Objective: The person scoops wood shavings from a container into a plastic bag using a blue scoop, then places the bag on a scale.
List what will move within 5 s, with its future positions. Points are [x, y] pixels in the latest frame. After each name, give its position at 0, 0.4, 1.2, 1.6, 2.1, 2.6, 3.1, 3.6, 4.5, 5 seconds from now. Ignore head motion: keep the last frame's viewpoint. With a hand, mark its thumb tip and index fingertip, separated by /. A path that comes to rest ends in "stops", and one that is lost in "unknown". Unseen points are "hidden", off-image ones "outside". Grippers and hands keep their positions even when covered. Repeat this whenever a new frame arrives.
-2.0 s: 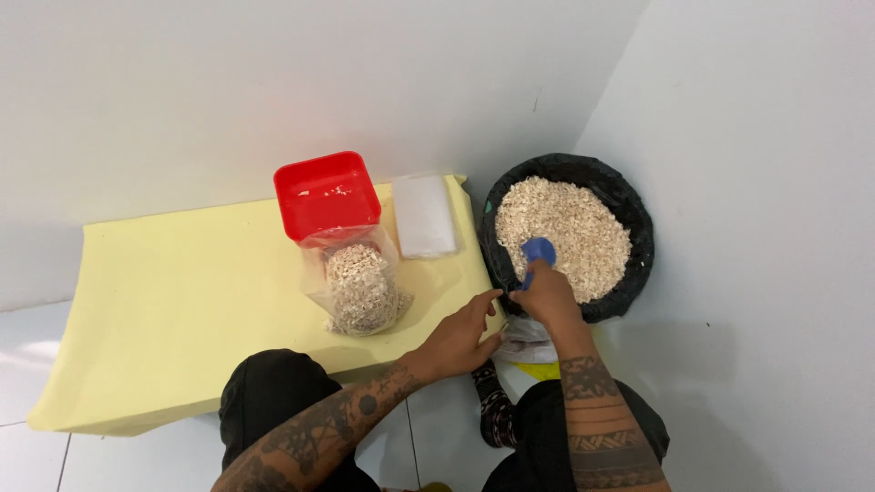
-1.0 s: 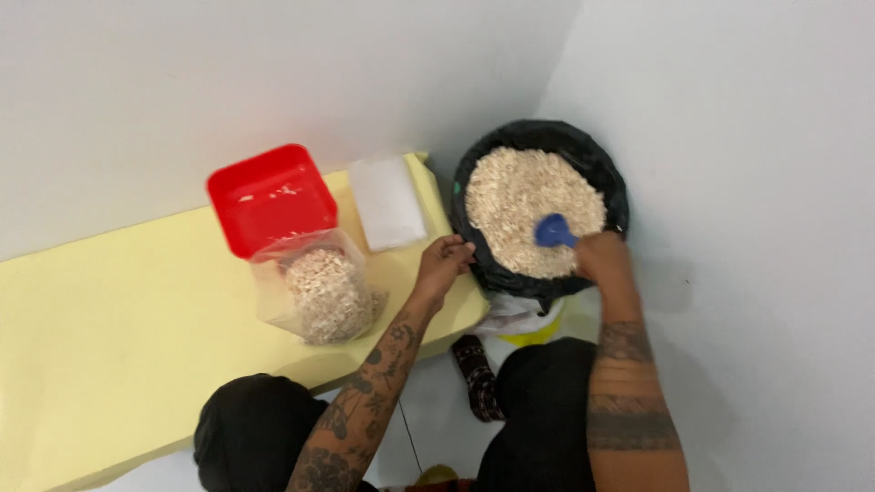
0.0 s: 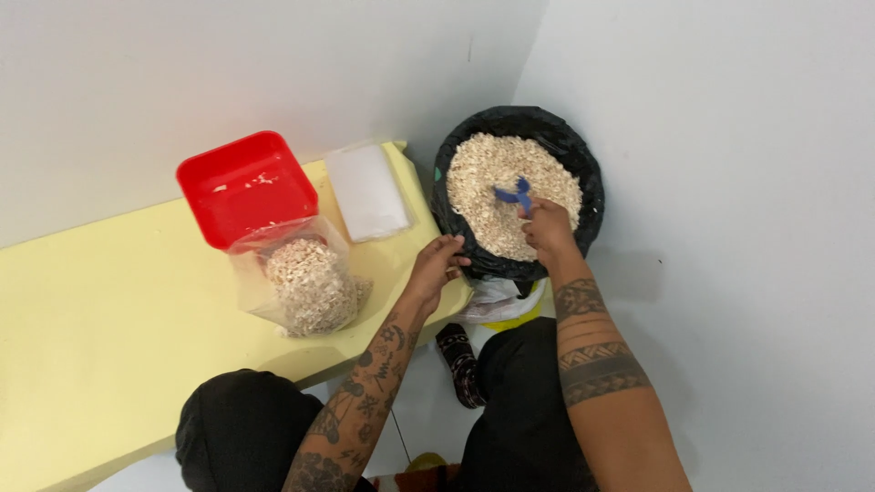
blue plastic scoop: [515, 194] [537, 181] [514, 160] [409, 175] [291, 232] [283, 247] [290, 274] [290, 279] [262, 275] [264, 278]
left hand: [461, 239]/[459, 240] [462, 241]/[461, 242] [437, 234]/[427, 219] [319, 246]/[306, 223] [240, 295]/[237, 288] [241, 308]/[240, 276] [259, 306]/[254, 268] [270, 312]/[260, 267] [266, 312]/[254, 266] [263, 310]/[254, 266]
right hand: [536, 207]/[530, 200] [558, 207]/[557, 192] [540, 193]/[537, 175] [446, 206]/[437, 187] [341, 243]/[323, 226] [334, 243]/[314, 239] [335, 260]/[318, 264] [318, 279]/[318, 270] [283, 279]/[286, 280] [285, 284]/[286, 281]

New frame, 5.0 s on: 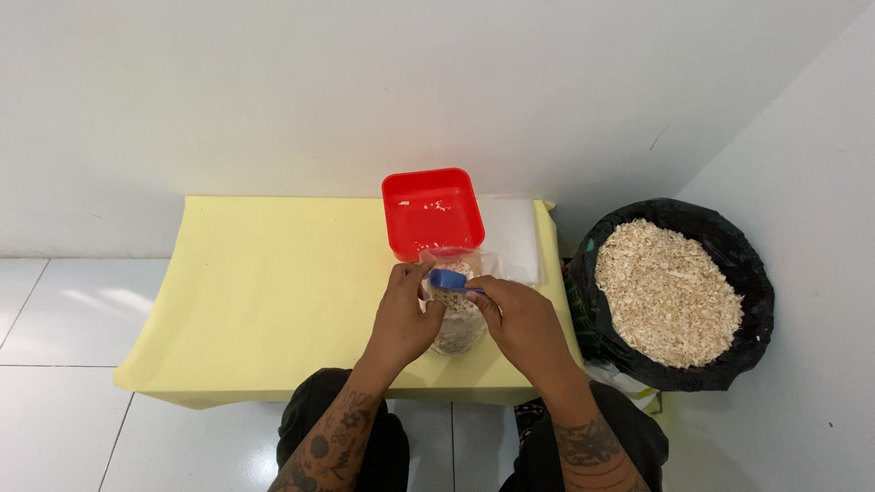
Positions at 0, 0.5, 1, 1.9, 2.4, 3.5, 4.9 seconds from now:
blue plastic scoop: [453, 282] [452, 281] [452, 282] [459, 274] [487, 248] [584, 242] [636, 314]
left hand: [433, 307]/[429, 265] [432, 308]/[429, 266] [432, 306]/[427, 265] [432, 299]/[421, 262] [436, 275]/[417, 248] [508, 292]/[521, 278] [551, 327]/[561, 304]
right hand: [472, 293]/[467, 290] [473, 295]/[468, 292] [474, 294]/[467, 287] [482, 283]/[476, 280] [544, 250]/[530, 251] [658, 257]/[642, 248] [624, 357]/[630, 328]

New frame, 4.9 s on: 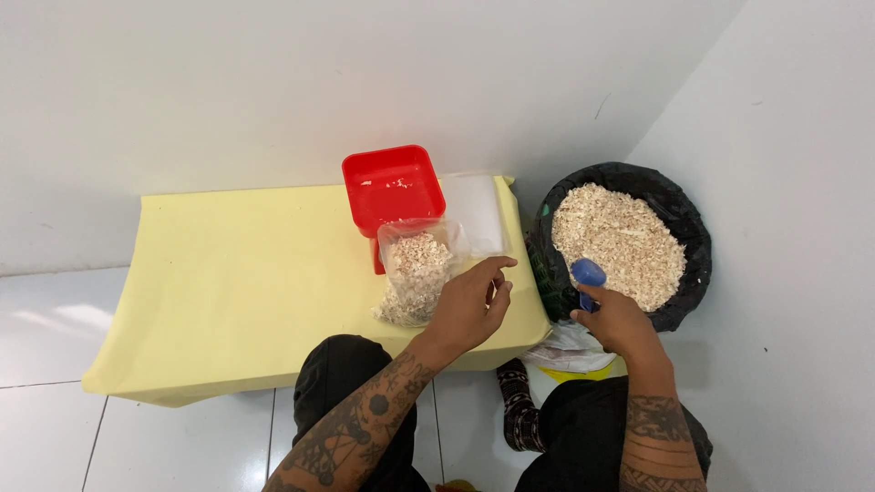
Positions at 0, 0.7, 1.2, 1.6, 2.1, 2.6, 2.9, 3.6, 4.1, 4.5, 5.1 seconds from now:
clear plastic bag of wood shavings: [414, 273] [414, 273] [414, 273] [414, 273] [414, 276] [409, 192] [394, 122] [401, 140] [397, 142] [401, 151] [401, 151]
left hand: [503, 287]/[511, 265] [481, 284]/[488, 262] [452, 357]/[448, 340] [408, 355]/[383, 325] [414, 334]/[387, 293] [405, 278]/[379, 234] [373, 193]/[362, 138] [354, 141]/[359, 147] [345, 148]/[356, 153] [322, 159]/[335, 161] [267, 202]/[296, 204]
right hand: [578, 315]/[582, 289] [569, 316]/[571, 280] [498, 292]/[496, 272] [456, 315]/[462, 273] [438, 325]/[445, 291] [435, 264]/[445, 210] [409, 201]/[422, 159] [396, 209]/[409, 164] [410, 209]/[440, 157] [440, 198]/[472, 166] [496, 189]/[488, 201]

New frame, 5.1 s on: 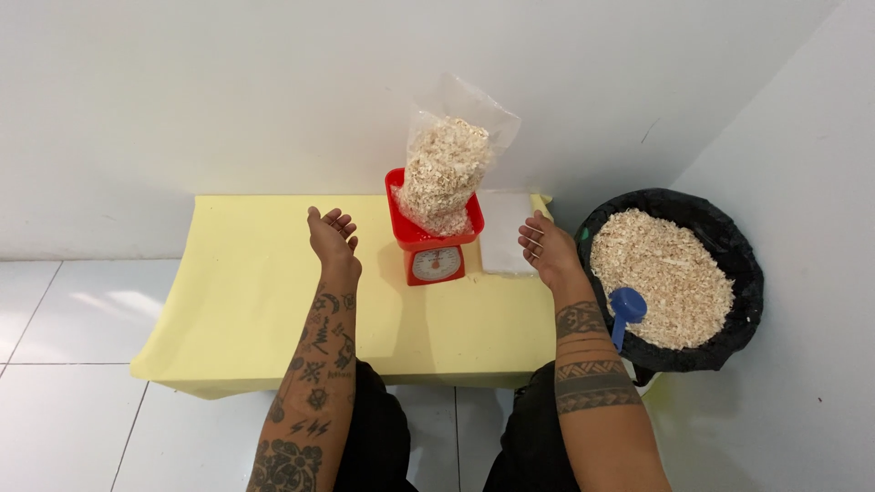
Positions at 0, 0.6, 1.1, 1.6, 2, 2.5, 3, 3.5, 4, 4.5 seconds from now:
clear plastic bag of wood shavings: [447, 165] [447, 165] [447, 165] [447, 165] [447, 165] [440, 156] [456, 139] [483, 169] [496, 216] [483, 270]
left hand: [311, 208]/[338, 211] [320, 212]/[346, 216] [342, 201]/[358, 208] [356, 180]/[359, 186] [388, 173]/[382, 171] [431, 170]/[405, 170] [418, 185]/[402, 161] [445, 248]/[424, 192] [459, 280]/[445, 245] [462, 308]/[441, 250]
right hand: [540, 210]/[530, 221] [535, 221]/[525, 230] [523, 212]/[512, 221] [514, 195]/[502, 198] [500, 187]/[490, 188] [460, 187]/[449, 200] [467, 194]/[465, 169] [472, 239]/[477, 202] [502, 262]/[505, 227] [493, 296]/[495, 262]

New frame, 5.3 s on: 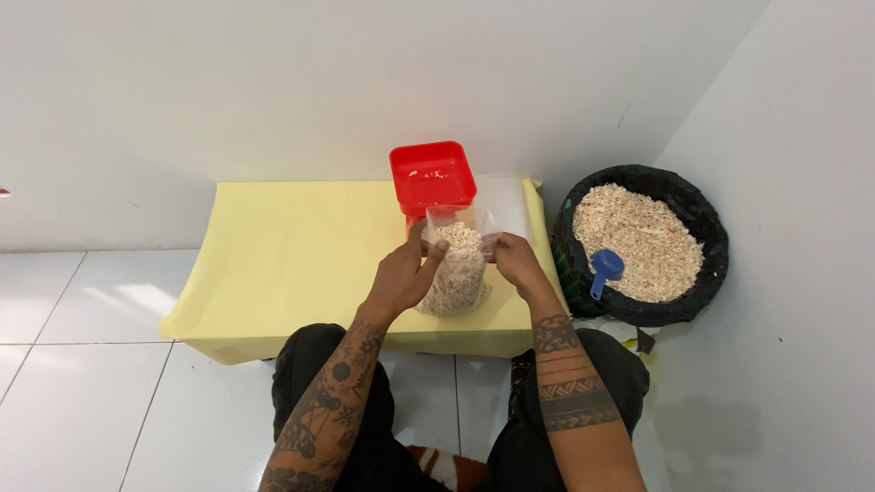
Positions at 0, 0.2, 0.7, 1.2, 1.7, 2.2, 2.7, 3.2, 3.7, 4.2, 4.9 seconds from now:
blue plastic scoop: [606, 269] [606, 269] [606, 269] [606, 269] [606, 269] [606, 269] [614, 267] [620, 269] [634, 258] [645, 265] [652, 257]
left hand: [446, 245]/[424, 226] [441, 241]/[421, 232] [422, 251]/[409, 221] [431, 228]/[414, 201] [431, 226]/[432, 201] [510, 246]/[520, 233] [571, 253]/[580, 240] [575, 258]/[577, 247] [578, 264]/[576, 255] [589, 254]/[569, 233] [595, 264]/[575, 235]
right hand: [491, 252]/[480, 242] [502, 230]/[488, 230] [484, 233]/[482, 230] [471, 220]/[482, 210] [493, 199]/[510, 201] [590, 247]/[605, 241] [597, 299]/[615, 275] [593, 302]/[608, 288] [631, 264]/[644, 276] [639, 283]/[641, 293] [653, 273]/[654, 273]

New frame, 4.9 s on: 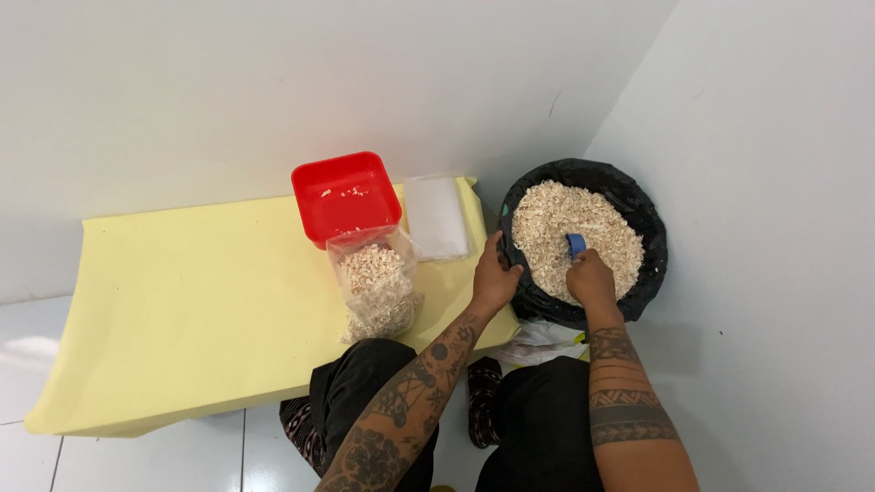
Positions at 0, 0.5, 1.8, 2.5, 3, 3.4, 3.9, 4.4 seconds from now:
blue plastic scoop: [576, 246] [568, 252] [577, 247] [578, 248] [600, 227] [596, 231] [531, 195] [395, 193]
left hand: [518, 265]/[496, 234] [513, 273]/[495, 240] [514, 272]/[496, 240] [514, 271]/[495, 240] [522, 263]/[496, 239] [531, 263]/[499, 242] [489, 279]/[478, 243] [326, 261]/[322, 242]
right hand: [579, 261]/[580, 259] [576, 263]/[575, 259] [587, 259]/[590, 255] [595, 258]/[595, 251] [601, 250]/[608, 244] [606, 250]/[613, 243] [558, 216]/[562, 208] [448, 215]/[446, 203]

